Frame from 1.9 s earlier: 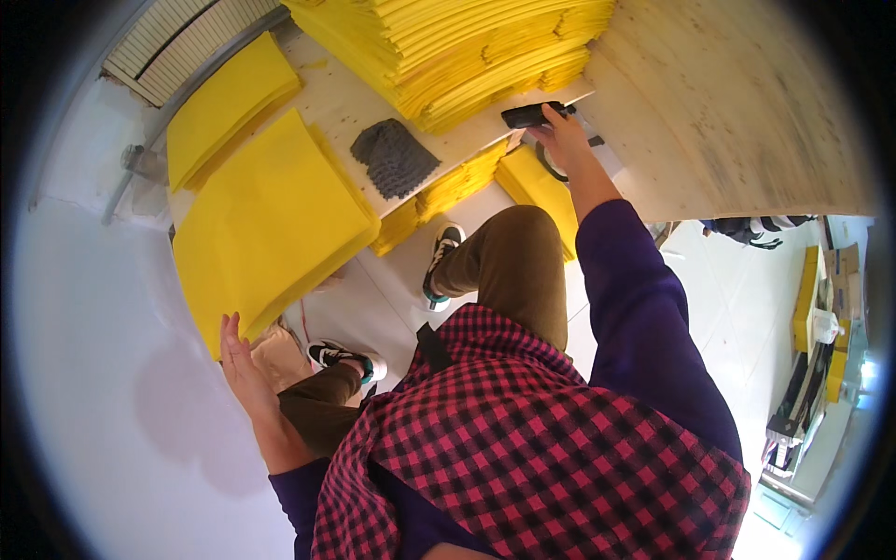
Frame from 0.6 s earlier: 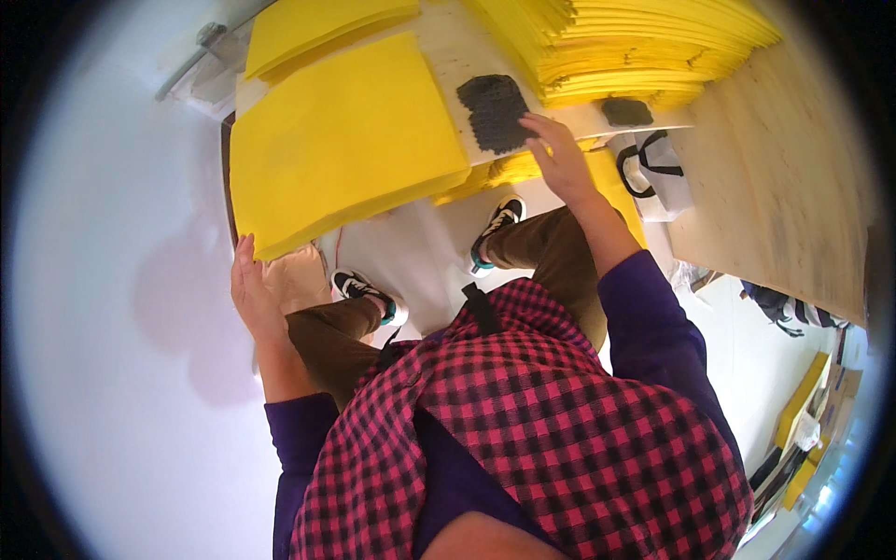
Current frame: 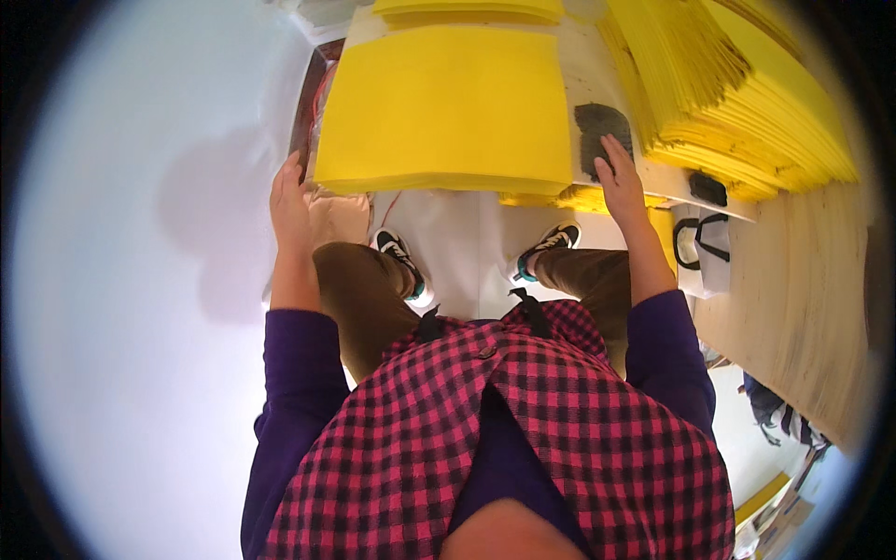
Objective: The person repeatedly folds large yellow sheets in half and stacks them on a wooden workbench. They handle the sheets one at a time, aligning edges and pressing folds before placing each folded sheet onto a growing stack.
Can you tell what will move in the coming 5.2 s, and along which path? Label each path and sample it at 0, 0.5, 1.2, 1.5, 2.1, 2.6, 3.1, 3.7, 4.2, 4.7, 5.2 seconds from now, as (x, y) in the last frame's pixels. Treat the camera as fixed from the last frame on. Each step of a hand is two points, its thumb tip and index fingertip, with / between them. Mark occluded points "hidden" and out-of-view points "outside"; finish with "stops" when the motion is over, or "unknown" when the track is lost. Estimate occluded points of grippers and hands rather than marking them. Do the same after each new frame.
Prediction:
stack of large yellow sheets: (445, 106) (448, 106) (448, 107) (452, 108) (456, 107) (458, 114) stops
left hand: (288, 165)/(299, 152) (321, 155)/(328, 153) (320, 155)/(314, 144) (349, 158)/(332, 140) (361, 134)/(363, 122) (367, 100)/(364, 98) (364, 77)/(363, 77) (372, 85)/(373, 81) (375, 82)/(376, 75) (386, 69)/(385, 52) (382, 75)/(381, 53)
right hand: (597, 159)/(604, 139) (570, 158)/(575, 142) (567, 153)/(583, 127) (520, 161)/(538, 127) (570, 118)/(576, 99) (530, 81)/(535, 80) (532, 66)/(540, 63) (525, 83)/(527, 75) (515, 71)/(520, 59) (505, 50)/(512, 37) (526, 62)/(539, 46)

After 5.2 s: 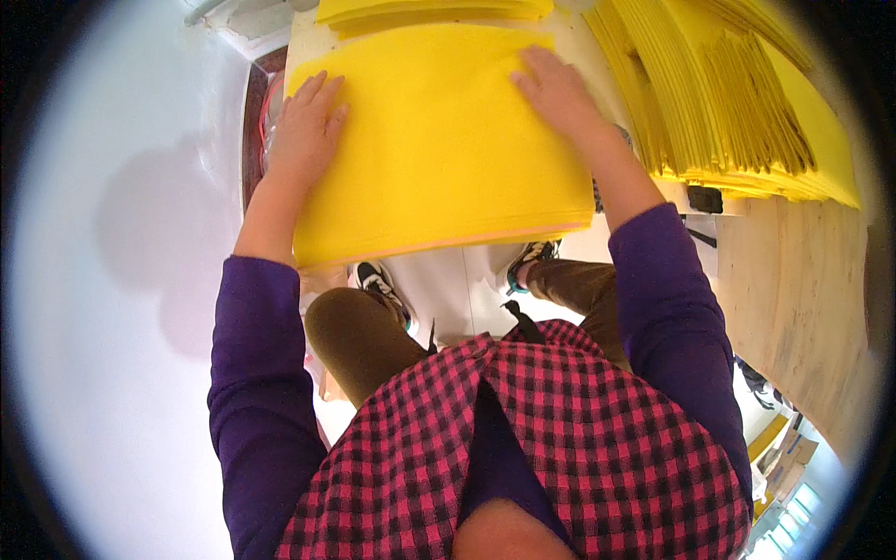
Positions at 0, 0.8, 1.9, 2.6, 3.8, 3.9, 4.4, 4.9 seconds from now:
left hand: (340, 108)/(335, 78) (323, 169)/(324, 159) (316, 146)/(317, 139) (325, 192)/(327, 182) (324, 172)/(326, 161) (318, 169)/(322, 156) (322, 178)/(326, 165) (302, 206)/(308, 188)
right hand: (515, 73)/(526, 49) (538, 146)/(538, 129) (520, 127)/(524, 110) (532, 170)/(534, 146) (520, 158)/(523, 136) (526, 152)/(530, 133) (529, 161)/(528, 141) (557, 184)/(554, 163)

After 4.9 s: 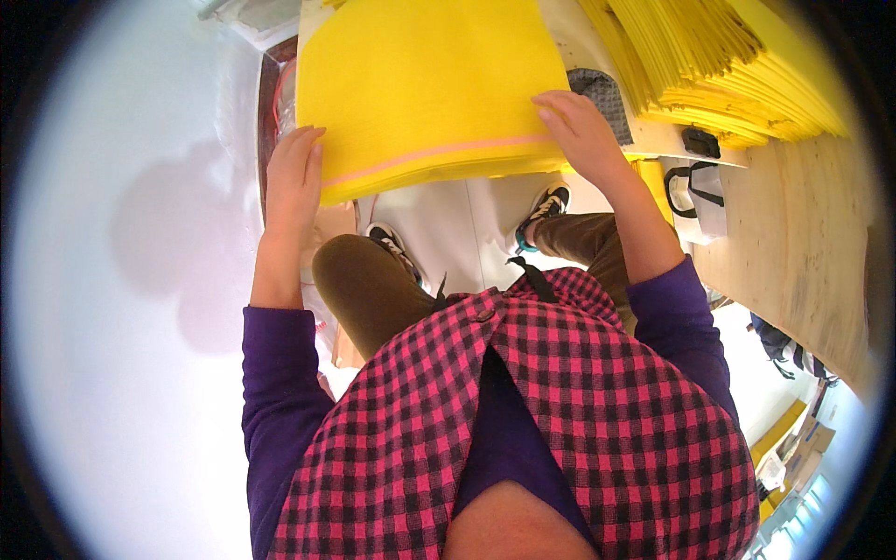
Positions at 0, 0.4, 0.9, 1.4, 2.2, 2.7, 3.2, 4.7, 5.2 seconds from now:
left hand: (313, 146)/(318, 133) (309, 131)/(316, 122) (316, 148)/(318, 126) (315, 154)/(318, 134) (363, 130)/(362, 120) (363, 130)/(364, 119) (315, 131)/(302, 111) (307, 135)/(300, 111) (306, 137)/(299, 112)
right hand: (543, 115)/(541, 100) (533, 98)/(529, 84) (549, 90)/(554, 69) (553, 93)/(558, 68) (571, 108)/(576, 88) (573, 113)/(576, 93) (546, 105)/(562, 83) (580, 86)/(568, 77) (574, 88)/(564, 80)

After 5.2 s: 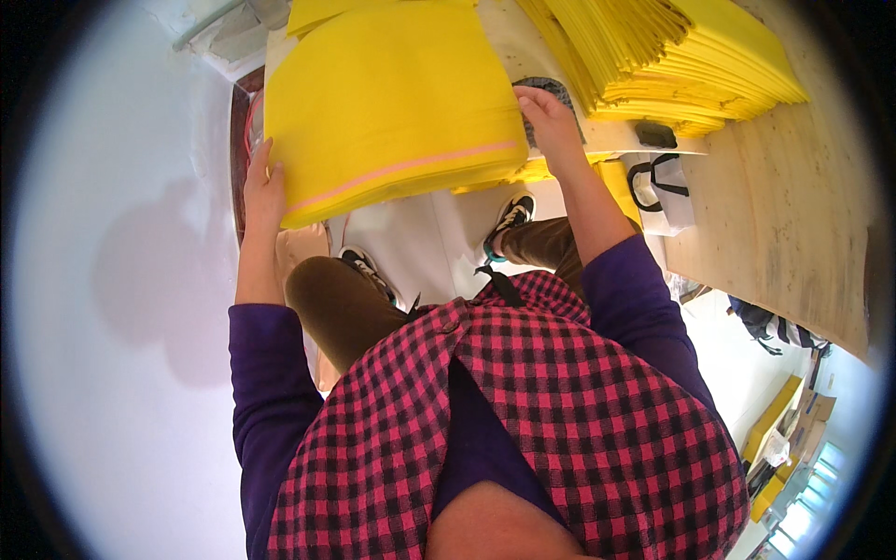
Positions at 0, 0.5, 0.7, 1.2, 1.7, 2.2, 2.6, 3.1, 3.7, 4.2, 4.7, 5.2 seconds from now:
left hand: (275, 165)/(268, 141) (276, 163)/(270, 138) (278, 163)/(272, 138) (289, 164)/(284, 138) (320, 158)/(322, 143) (324, 157)/(324, 145) (322, 157)/(324, 140) (325, 157)/(326, 136) (358, 130)/(359, 100) (361, 137)/(358, 105) (380, 129)/(384, 96) (314, 109)/(308, 84)
right hand: (522, 97)/(514, 91) (514, 96)/(519, 88) (512, 97)/(518, 90) (513, 98)/(518, 90) (479, 100)/(479, 90) (411, 127)/(410, 121) (418, 124)/(415, 121) (415, 125)/(415, 121) (405, 128)/(404, 101) (505, 110)/(513, 90) (551, 159)/(549, 144) (540, 111)/(525, 97)

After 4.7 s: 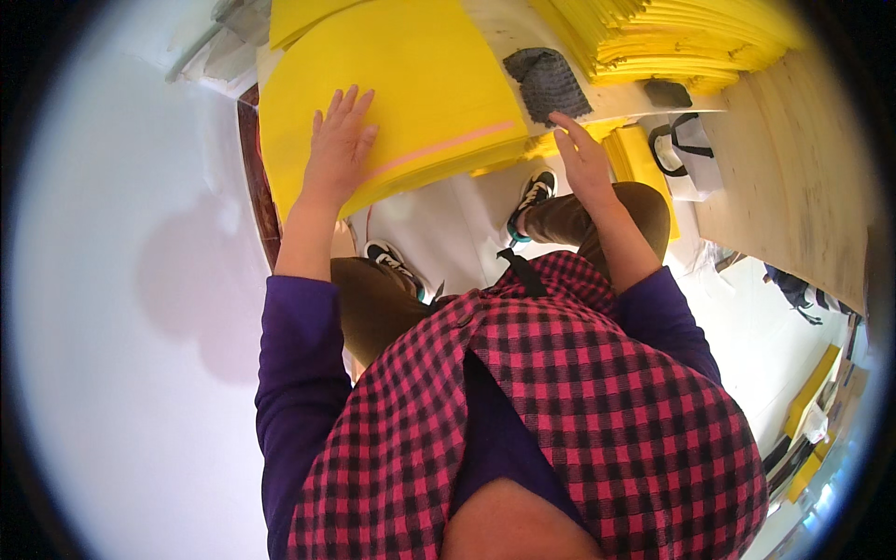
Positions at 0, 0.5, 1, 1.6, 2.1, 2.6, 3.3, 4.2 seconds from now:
left hand: (371, 128)/(370, 95) (303, 120)/(293, 97) (253, 160)/(277, 154) (338, 110)/(337, 86) (420, 120)/(416, 92) unknown
right hand: (556, 132)/(553, 117) (535, 83)/(520, 71) (505, 63)/(495, 60) (526, 99)/(520, 86) (544, 105)/(554, 90) (551, 97)/(549, 95) (512, 107)/(508, 103) (501, 94)/(508, 73)

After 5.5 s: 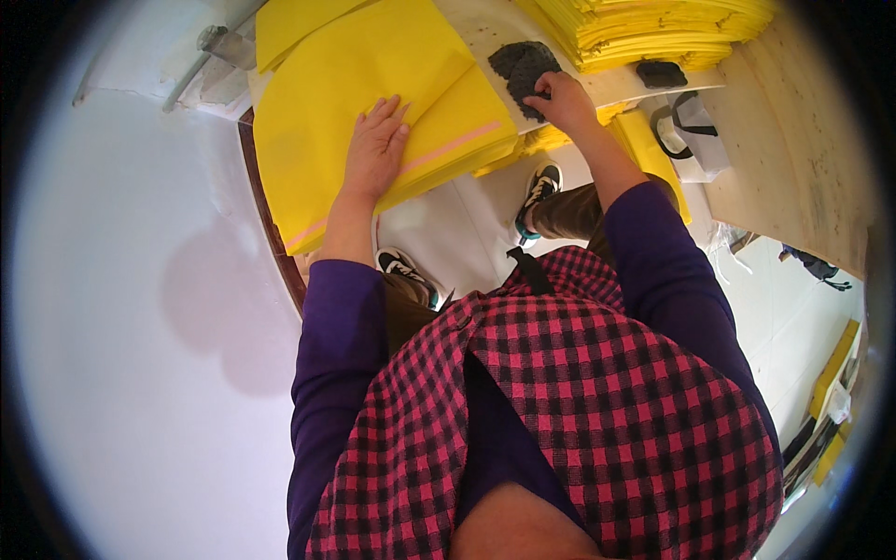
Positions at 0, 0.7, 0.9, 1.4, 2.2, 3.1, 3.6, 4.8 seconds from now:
right hand: (528, 91)/(538, 87) (502, 100)/(500, 90) (491, 100)/(491, 92) (488, 89)/(492, 85) (487, 84)/(489, 79) (489, 68)/(489, 62) (489, 97)/(493, 93) (454, 65)/(461, 60)

